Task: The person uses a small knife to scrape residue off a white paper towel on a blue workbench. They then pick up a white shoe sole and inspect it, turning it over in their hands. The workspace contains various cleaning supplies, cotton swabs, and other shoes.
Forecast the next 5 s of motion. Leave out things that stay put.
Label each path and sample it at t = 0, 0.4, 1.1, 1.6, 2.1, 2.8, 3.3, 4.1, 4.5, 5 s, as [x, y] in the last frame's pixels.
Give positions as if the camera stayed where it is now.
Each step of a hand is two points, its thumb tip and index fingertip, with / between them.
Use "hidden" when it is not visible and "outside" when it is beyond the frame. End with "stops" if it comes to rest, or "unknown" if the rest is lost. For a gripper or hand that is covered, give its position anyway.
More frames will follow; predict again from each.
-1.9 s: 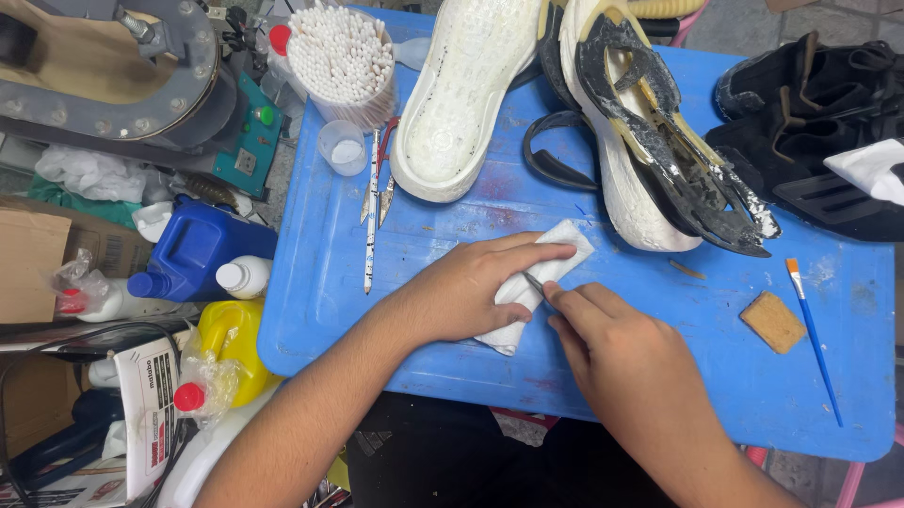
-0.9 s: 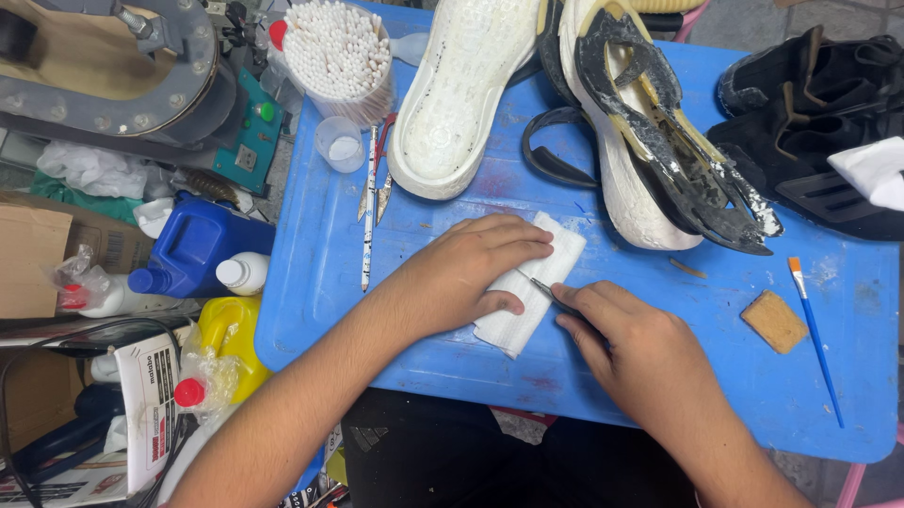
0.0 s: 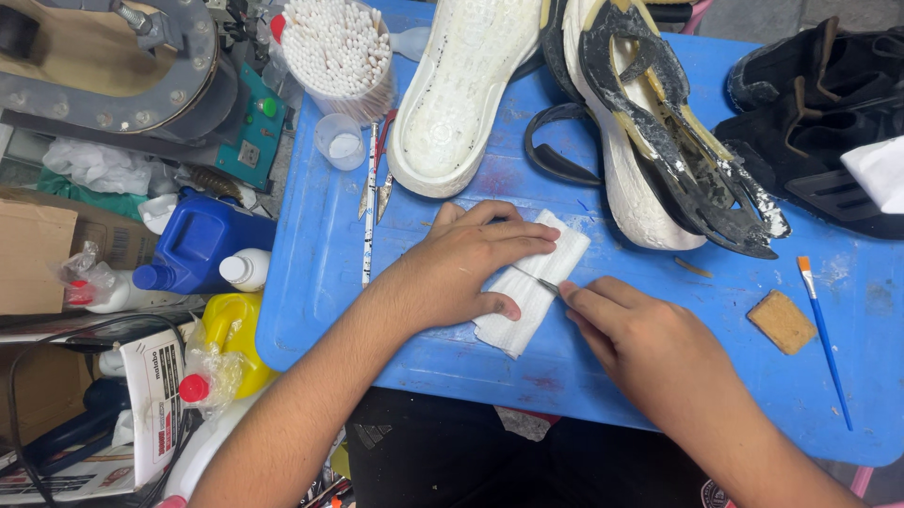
white paper towel: [534, 284] [536, 283] [532, 284] [535, 284] [531, 283] [535, 283] [534, 283] [536, 285] [533, 287] [532, 306]
gray utility knife: [559, 292] [615, 323] [549, 289] [606, 319] [558, 293] [555, 290] [587, 311] [574, 302] [639, 344] [576, 307]
left hand: [512, 327]/[554, 245] [513, 327]/[555, 245] [511, 329]/[553, 247] [509, 330]/[554, 246] [509, 327]/[550, 247] [509, 330]/[555, 245] [505, 333]/[553, 246] [503, 340]/[555, 245] [502, 342]/[553, 250] [535, 278]/[543, 259]
right hand: [572, 323]/[562, 293] [631, 356]/[622, 326] [564, 318]/[556, 294] [621, 358]/[622, 326] [574, 326]/[564, 296] [571, 323]/[565, 299] [599, 347]/[601, 316] [588, 336]/[589, 312] [630, 366]/[630, 339] [530, 329]/[564, 323]

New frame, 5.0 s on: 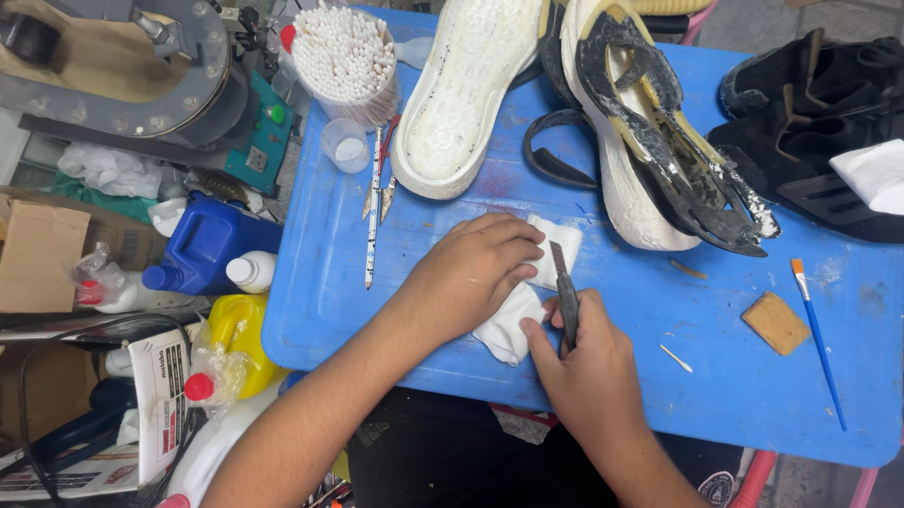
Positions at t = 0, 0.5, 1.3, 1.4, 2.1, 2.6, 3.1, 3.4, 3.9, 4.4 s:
white paper towel: [525, 302] [530, 363] [94, 428] [97, 428] [112, 431] [84, 436] [324, 372] [473, 334] [529, 319] [529, 304]
gray utility knife: [568, 303] [597, 339] [633, 330] [640, 335] [626, 320] [686, 326] [709, 338] stops
left hand: [529, 275]/[536, 257] [522, 372]/[537, 320] [91, 420]/[58, 424] [94, 418]/[49, 426] [102, 432]/[87, 437] [58, 444]/[39, 443] [319, 353]/[296, 323] [452, 322]/[454, 303] [505, 325]/[487, 311] [504, 308]/[489, 280]
right hand: [524, 326]/[557, 319] [542, 357]/[560, 338] [613, 328]/[622, 305] [618, 333]/[622, 311] [618, 328]/[623, 301] [687, 335]/[696, 310] [447, 353]/[442, 320] [498, 326]/[488, 294] [508, 349]/[518, 268] [557, 306]/[544, 294]

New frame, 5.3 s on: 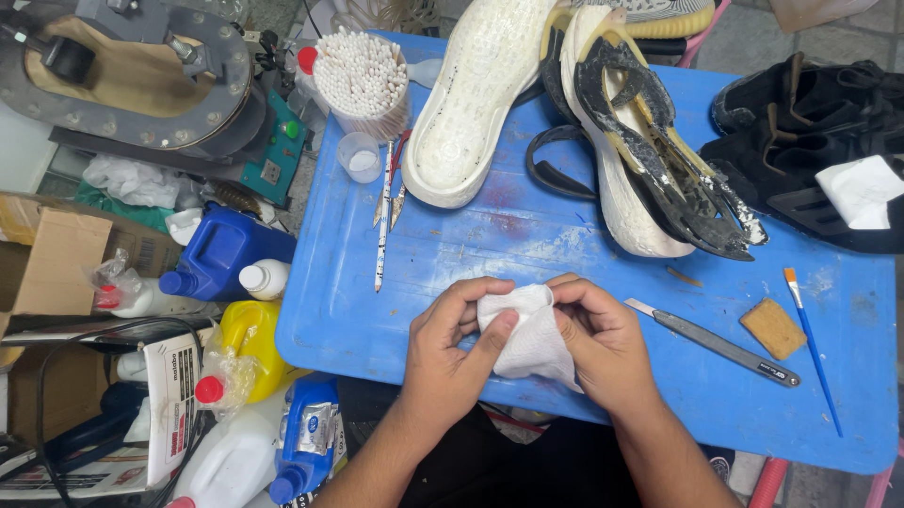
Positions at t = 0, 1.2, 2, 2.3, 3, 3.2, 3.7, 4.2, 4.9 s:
white paper towel: [528, 334] [528, 326] [585, 310] [600, 322] [545, 303] [533, 295] [519, 306] [499, 306] [444, 309]
red-handled thread snips: [394, 181] [394, 181] [394, 181] [394, 181] [394, 181] [394, 181] [394, 181] [394, 181] [387, 202]
left hand: [512, 320]/[508, 288] [472, 321]/[469, 312] [455, 285]/[453, 258] [597, 350]/[581, 297] [640, 410]/[623, 314] [588, 340]/[581, 313] [455, 295]/[441, 279] [422, 300]/[403, 281] [379, 309]/[368, 295]
right hand: [549, 312]/[539, 304] [600, 295]/[588, 286] [691, 306]/[705, 305] [662, 310]/[698, 289] [646, 311]/[686, 282] [631, 313]/[674, 282] [582, 322]/[583, 298] [562, 322]/[598, 268] [396, 194]/[388, 180]

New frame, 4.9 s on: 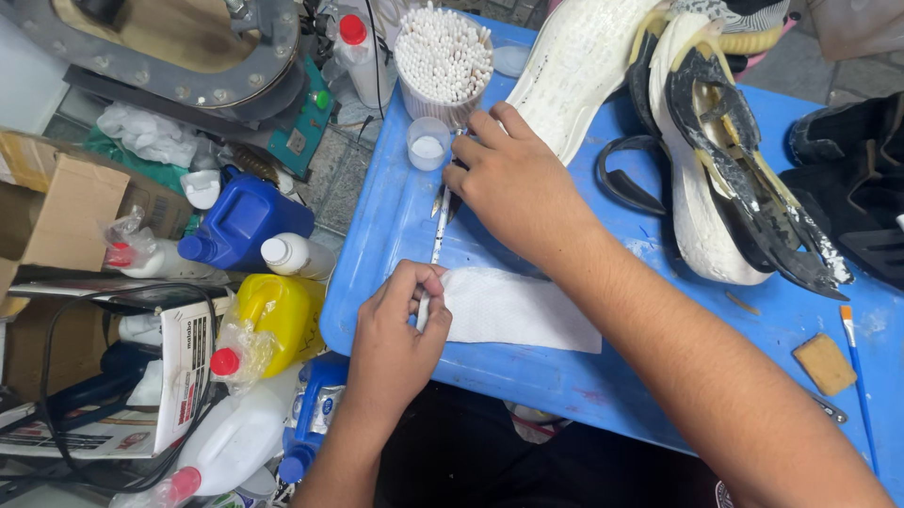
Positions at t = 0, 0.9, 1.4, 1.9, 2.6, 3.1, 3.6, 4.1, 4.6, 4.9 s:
white paper towel: [508, 309] [474, 300] [501, 304] [572, 286] [618, 337] [604, 326] [620, 333] [620, 332] [632, 330] [617, 338]
red-handled thread snips: [451, 193] [454, 204] [607, 296] [666, 286] [691, 313] [679, 336] [715, 324] [722, 324] stops
left hand: [442, 301]/[433, 287] [430, 293]/[411, 278] [472, 296]/[458, 233] [567, 315]/[509, 241] [602, 336]/[587, 285] [599, 325]/[566, 306] [611, 327]/[591, 323] [617, 337]/[638, 302] [629, 330]/[664, 296] [664, 331]/[674, 309]
right hand: [471, 187]/[463, 173] [463, 218]/[471, 202] [553, 317]/[564, 269] [614, 277]/[615, 273] [648, 321]/[661, 287] [636, 331]/[648, 324] [668, 326]/[688, 285] [684, 311]/[688, 308] [679, 315]/[697, 315] [684, 313]/[699, 308]

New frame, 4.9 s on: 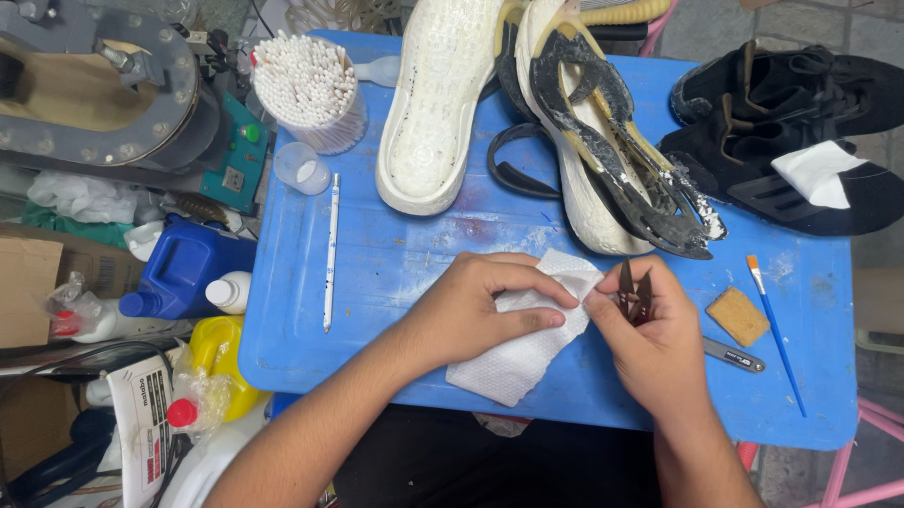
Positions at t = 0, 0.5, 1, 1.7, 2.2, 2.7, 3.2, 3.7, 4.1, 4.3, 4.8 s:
white paper towel: [525, 336] [538, 309] [534, 327] [546, 318] [552, 317] [553, 318] [553, 323] [552, 328] [557, 329] [559, 333] [560, 338]
red-handled thread snips: [634, 298] [623, 336] [600, 342] [611, 340] [602, 332] [598, 331] [591, 326] [589, 326] [592, 327] [585, 321] [582, 315]
left hand: [559, 324]/[568, 300] [566, 328]/[587, 256] [566, 314]/[591, 269] [580, 308]/[590, 280] [579, 356]/[616, 283] [576, 350]/[606, 280] [580, 362]/[615, 290] [583, 370]/[623, 294] [584, 373]/[628, 287] [590, 379]/[637, 295] [586, 385]/[638, 296]
right hand: [592, 298]/[605, 291] [641, 350]/[609, 334] [616, 353]/[580, 340] [623, 353]/[590, 330] [620, 338]/[607, 353] [616, 334]/[591, 343] [606, 334]/[592, 351] [604, 334]/[591, 357] [606, 332]/[595, 352] [598, 330]/[591, 348] [594, 324]/[585, 325]

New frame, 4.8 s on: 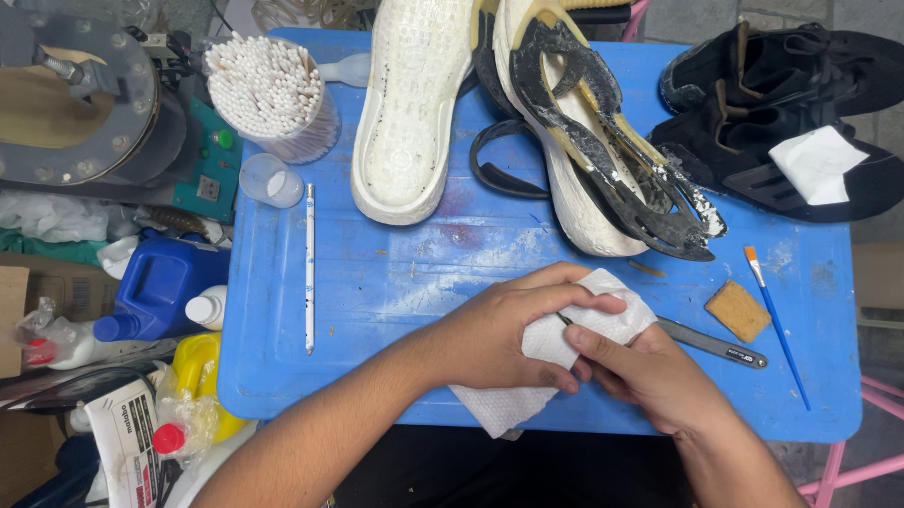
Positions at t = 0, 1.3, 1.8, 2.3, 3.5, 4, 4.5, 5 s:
white paper towel: [547, 346] [548, 350] [547, 349] [551, 354] [554, 366] stops
red-handled thread snips: [568, 322] [572, 323] [578, 327] [588, 327] [596, 320] stops
small folded white tissue: [816, 164] [816, 164] [816, 164] [816, 164] [816, 164] [816, 164] [810, 172] [807, 193]
left hand: [572, 400]/[621, 306] [578, 410]/[630, 305] [577, 408]/[623, 293] [577, 300]/[588, 266] [705, 163]/[701, 148] [735, 134]/[723, 119] [801, 140]/[731, 119] [793, 148]/[743, 120]

